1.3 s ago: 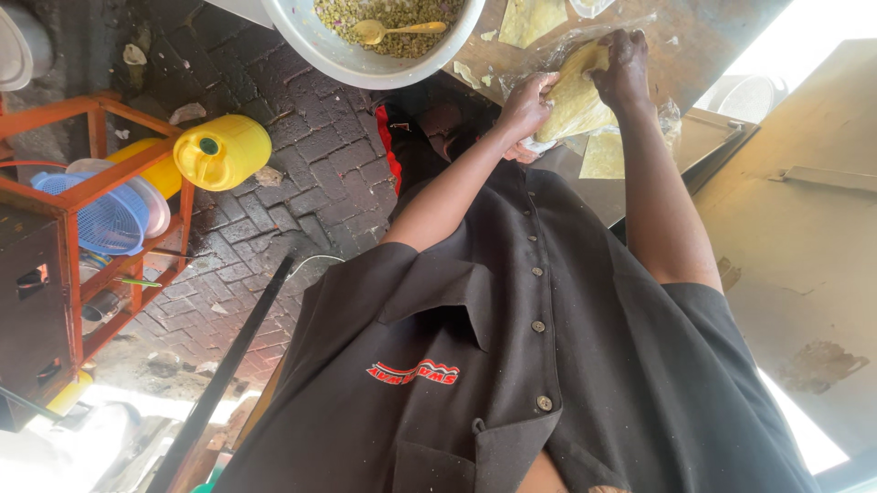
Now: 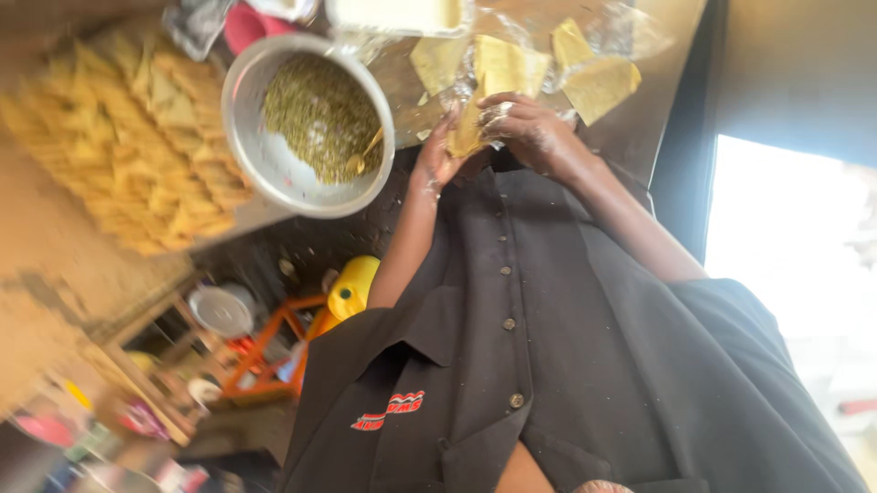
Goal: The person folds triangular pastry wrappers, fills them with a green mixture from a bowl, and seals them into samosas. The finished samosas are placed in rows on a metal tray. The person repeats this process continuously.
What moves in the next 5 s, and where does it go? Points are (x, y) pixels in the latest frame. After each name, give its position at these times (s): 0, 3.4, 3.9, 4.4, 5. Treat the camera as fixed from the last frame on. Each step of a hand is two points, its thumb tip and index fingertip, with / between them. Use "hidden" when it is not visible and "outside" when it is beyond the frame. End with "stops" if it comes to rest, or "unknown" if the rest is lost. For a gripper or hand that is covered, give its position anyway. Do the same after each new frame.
left hand: (451, 115)/(471, 111) (500, 124)/(496, 123) (503, 123)/(500, 122) (496, 113)/(517, 112) (518, 114)/(524, 105)

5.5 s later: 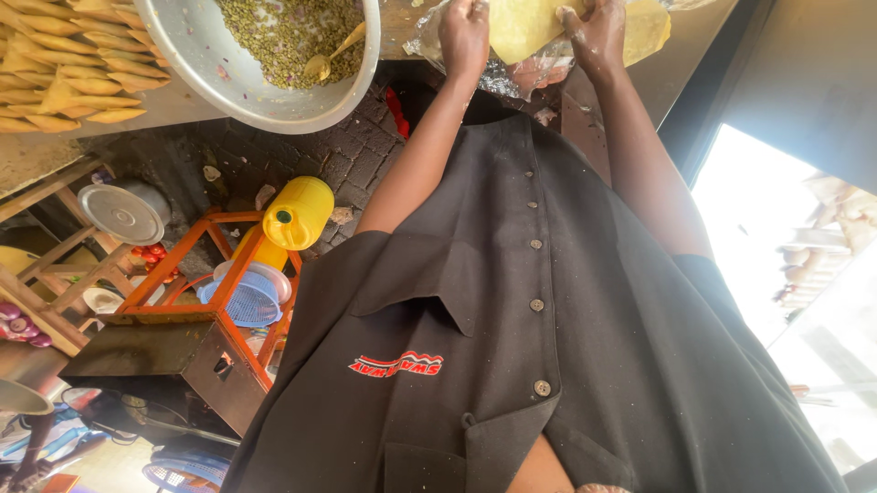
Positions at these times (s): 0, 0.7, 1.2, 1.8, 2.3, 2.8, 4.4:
thin yellow pastry wrapper: (528, 25) (525, 5) outside outside outside (544, 2) (545, 10)
left hand: (485, 8)/(483, 3) (528, 48)/(530, 15) (509, 55)/(527, 31) (499, 46)/(517, 24) (495, 32)/(506, 39) (494, 23)/(497, 26) outside
right hand: (564, 13)/(573, 0) (560, 29)/outside unknown

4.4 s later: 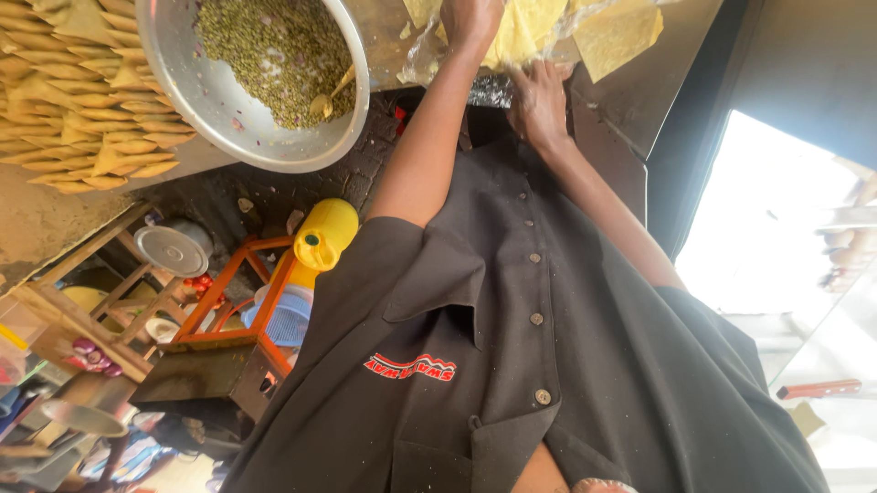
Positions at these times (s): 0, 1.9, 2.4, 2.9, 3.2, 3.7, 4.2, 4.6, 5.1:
thin yellow pastry wrapper: hidden (499, 34) (490, 37) (480, 40) (508, 64) (524, 89) (513, 34) (504, 28) (511, 15)
left hand: outside (483, 85)/(484, 66) (490, 74)/(489, 64) (483, 69)/(488, 60) (474, 63)/(492, 62) (505, 71)/(509, 55) (473, 40)/(470, 12) (492, 61)/(513, 32) (501, 54)/(512, 24)

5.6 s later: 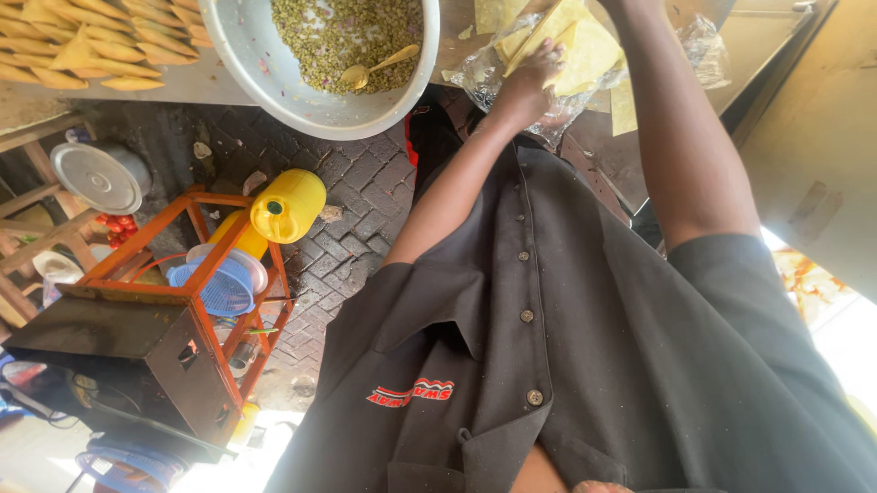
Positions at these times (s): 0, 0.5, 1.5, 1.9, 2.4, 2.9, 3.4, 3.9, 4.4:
thin yellow pastry wrapper: (573, 49) (581, 57) (575, 63) (578, 67) (572, 66) (586, 58) (584, 60) (657, 23) hidden
left hand: (541, 81)/(566, 60) (531, 80)/(535, 95) (534, 69)/(536, 77) (533, 69)/(534, 76) (530, 71)/(531, 84) (562, 43)/(566, 28) (557, 17)/(549, 18) (500, 72)/(504, 52) (524, 82)/(528, 72)
right hand: outside (586, 80)/(580, 37) (590, 89)/(577, 53) (568, 115)/(562, 81) (593, 59)/(593, 48) (604, 67)/(615, 58) (568, 103)/(571, 77) (648, 6)/(652, 12) (582, 19)/(582, 6)

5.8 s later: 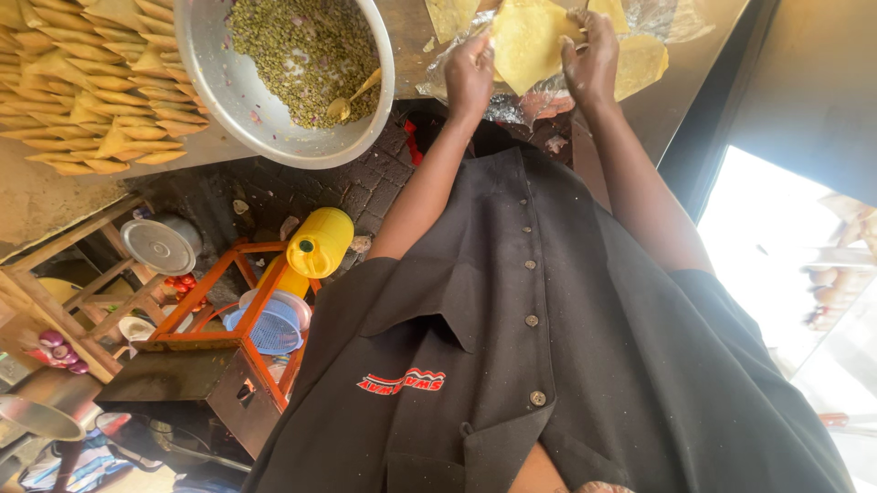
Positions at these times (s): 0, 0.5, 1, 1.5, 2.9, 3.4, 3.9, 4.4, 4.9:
thin yellow pastry wrapper: (530, 44) (527, 32) (527, 36) (532, 36) (540, 32) (538, 42) (551, 37) (551, 40) outside
left hand: (490, 52)/(491, 46) (515, 80)/(526, 57) (506, 78)/(522, 57) (513, 82)/(517, 73) (506, 66)/(509, 60) (505, 58)/(517, 43) (534, 20)/(523, 14) (528, 6)/outside (463, 72)/(463, 68)
right hand: (570, 44)/(573, 18) (557, 54)/(537, 21) unknown

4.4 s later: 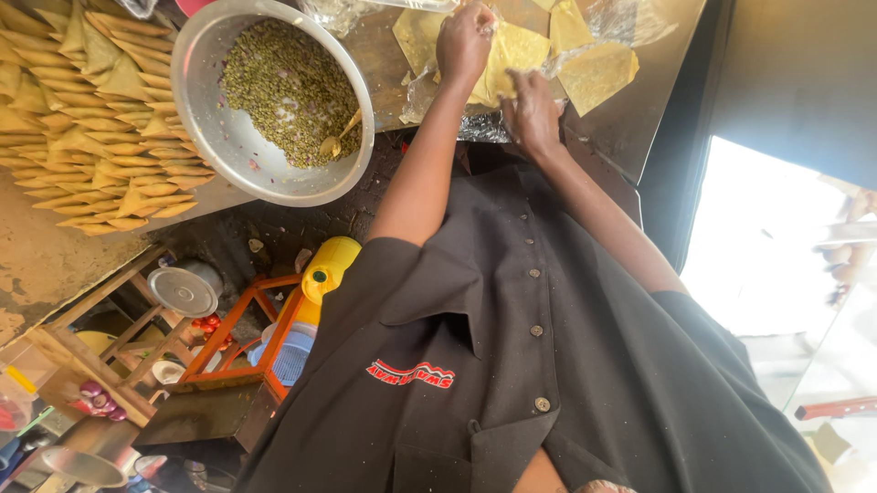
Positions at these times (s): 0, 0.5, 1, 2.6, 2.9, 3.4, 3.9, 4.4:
thin yellow pastry wrapper: (510, 60) (535, 3) outside stops
thin yellow pastry wrapper: hidden (497, 58) (481, 69) (506, 57) (503, 56) (504, 51) (509, 52) (500, 55)
left hand: (493, 27)/(484, 15) (438, 97)/(439, 93) (455, 91)/(466, 92) (485, 77)/(492, 51) (487, 89)/(499, 62) (485, 97)/(495, 60) (479, 97)/(496, 72) (475, 87)/(480, 91)
right hand: (504, 99)/(510, 79) outside (494, 26)/(485, 16) (546, 62)/(531, 36) (524, 65)/(502, 41) outside unknown

